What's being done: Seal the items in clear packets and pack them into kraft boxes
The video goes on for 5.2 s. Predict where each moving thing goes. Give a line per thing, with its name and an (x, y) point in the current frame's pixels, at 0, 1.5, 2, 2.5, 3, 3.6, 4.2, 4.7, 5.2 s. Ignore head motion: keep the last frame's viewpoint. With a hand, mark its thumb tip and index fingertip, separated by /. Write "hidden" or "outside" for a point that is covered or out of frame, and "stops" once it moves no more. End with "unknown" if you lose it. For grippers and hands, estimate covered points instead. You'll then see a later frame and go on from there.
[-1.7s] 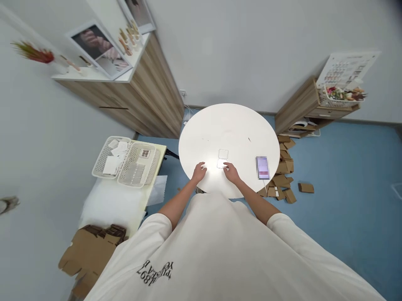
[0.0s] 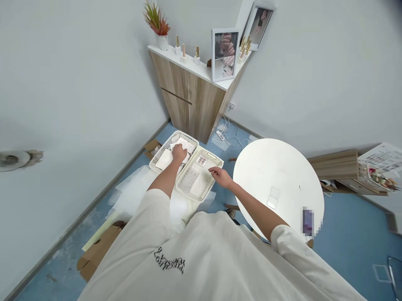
card of red press-on nails: hidden (268, 186) (290, 210) (280, 205) (278, 203) (277, 203) (277, 203) (273, 202) (272, 202)
left hand: (186, 150)/(183, 146) (265, 186)/(261, 184) (279, 207)/(275, 204) (278, 209)/(273, 203) (277, 201)/(273, 195) (279, 198)/(273, 189) (276, 202)/(275, 195) (269, 208)/(271, 202) (264, 216)/(269, 212)
right hand: (213, 173)/(208, 171) (272, 189)/(269, 186) (292, 212)/(290, 212) (284, 210)/(281, 208) (286, 206)/(282, 201) (287, 198)/(283, 194) (294, 201)/(285, 199) (281, 213)/(277, 204) (278, 218)/(275, 206)

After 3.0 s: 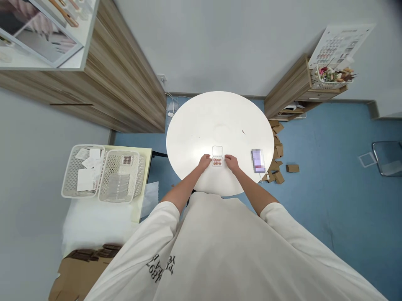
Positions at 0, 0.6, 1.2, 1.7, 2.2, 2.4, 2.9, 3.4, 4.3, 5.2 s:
clear plastic hinged case: (217, 156) (217, 157) (216, 160) (215, 161) (215, 162) (214, 162) (192, 162) stops
card of red press-on nails: (217, 161) (216, 162) (216, 161) (216, 162) (216, 162) (214, 162) (192, 162) stops
left hand: (214, 160)/(211, 156) (214, 156)/(211, 150) (211, 162)/(212, 155) (208, 171)/(211, 163) (207, 180)/(213, 174) (205, 180)/(211, 174) (186, 181)/(191, 173) (183, 185)/(188, 174) (177, 220)/(177, 208) (109, 250)/(115, 239)
right hand: (226, 160)/(224, 156) (222, 152)/(222, 149) (226, 153)/(222, 154) (223, 169)/(220, 162) (222, 175)/(219, 165) (220, 177)/(217, 166) (197, 179)/(197, 165) (197, 183)/(199, 167) (194, 207)/(191, 198) (130, 236)/(131, 228)

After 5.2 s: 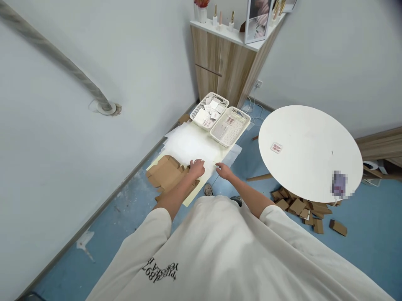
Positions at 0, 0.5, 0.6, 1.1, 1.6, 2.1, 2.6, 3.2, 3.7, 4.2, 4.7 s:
white foam wrap sheet: hidden (192, 148) (191, 148) (191, 148) (194, 150) (233, 151) (267, 157) (286, 157) (292, 157) (292, 156) (292, 154)
left hand: (202, 167)/(205, 164) (200, 169)/(202, 168) (200, 169)/(202, 168) (198, 166)/(202, 162) (203, 166)/(207, 163) (228, 163)/(233, 158) (266, 165)/(268, 160) (284, 170)/(283, 166) (297, 169)/(295, 165) (283, 167)/(285, 166) (288, 170)/(291, 168)
right hand: (217, 168)/(216, 165) (209, 165)/(208, 160) (207, 165)/(207, 160) (207, 160)/(208, 156) (214, 155)/(212, 148) (255, 158)/(252, 148) (298, 163)/(294, 154) (316, 157)/(312, 150) (304, 172)/(299, 166) (303, 176)/(298, 170) (305, 175)/(301, 169)

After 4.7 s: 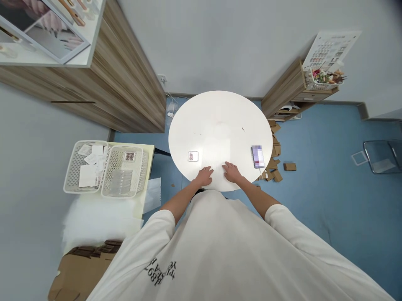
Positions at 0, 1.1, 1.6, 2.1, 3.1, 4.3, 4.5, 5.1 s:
clear plastic hinged case: (193, 156) (213, 156) (217, 156) (216, 156) hidden hidden hidden hidden
card of red press-on nails: (193, 156) (213, 157) (217, 157) (216, 156) hidden hidden hidden hidden
white foam wrap sheet: (217, 149) (217, 149) (217, 149) (215, 148) (215, 149) (211, 155) (213, 155) (216, 161)
left hand: (210, 178)/(213, 171) (210, 162)/(213, 155) (215, 162)/(219, 156) (214, 168)/(213, 162) (212, 163)/(218, 157) (213, 170)/(214, 168) (211, 166)/(214, 161) (211, 169)/(214, 157)
right hand: (226, 172)/(223, 166) (226, 175)/(222, 170) (226, 172)/(222, 171) (226, 164)/(225, 164) (226, 155)/(225, 156) (219, 169)/(216, 167) (217, 163)/(216, 161) (224, 162)/(228, 158)

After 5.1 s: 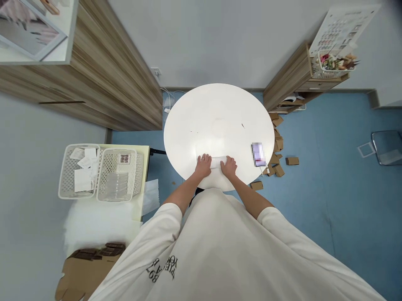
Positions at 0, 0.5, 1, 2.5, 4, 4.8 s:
left hand: (209, 169)/(213, 156) (209, 174)/(215, 166) (207, 175)/(214, 167) (209, 165)/(207, 163) stops
right hand: (222, 161)/(227, 157) (220, 162)/(226, 160) (218, 164)/(217, 163) (213, 167)/(211, 160) (217, 172)/(212, 166) (212, 159)/(213, 156)

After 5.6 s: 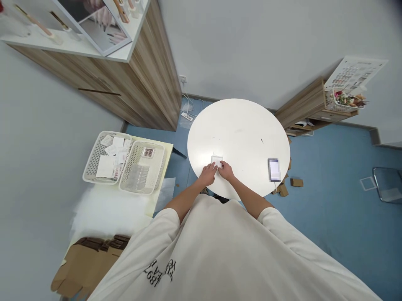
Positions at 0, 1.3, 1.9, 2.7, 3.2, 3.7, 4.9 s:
white foam wrap sheet: (217, 161) (207, 158) stops
flat kraft box blank: (82, 268) (82, 268) (82, 268) (102, 259) (104, 255) (102, 257) (83, 269)
left hand: (213, 177)/(218, 167) (217, 195)/(218, 185) (199, 229)/(198, 216) (112, 300)/(107, 293) (111, 300)/(109, 294) outside/(108, 297) outside
right hand: (220, 168)/(221, 162) (230, 192)/(227, 185) (214, 218)/(211, 210) (123, 286)/(116, 281) (121, 280)/(117, 275) (118, 282)/(111, 279) outside

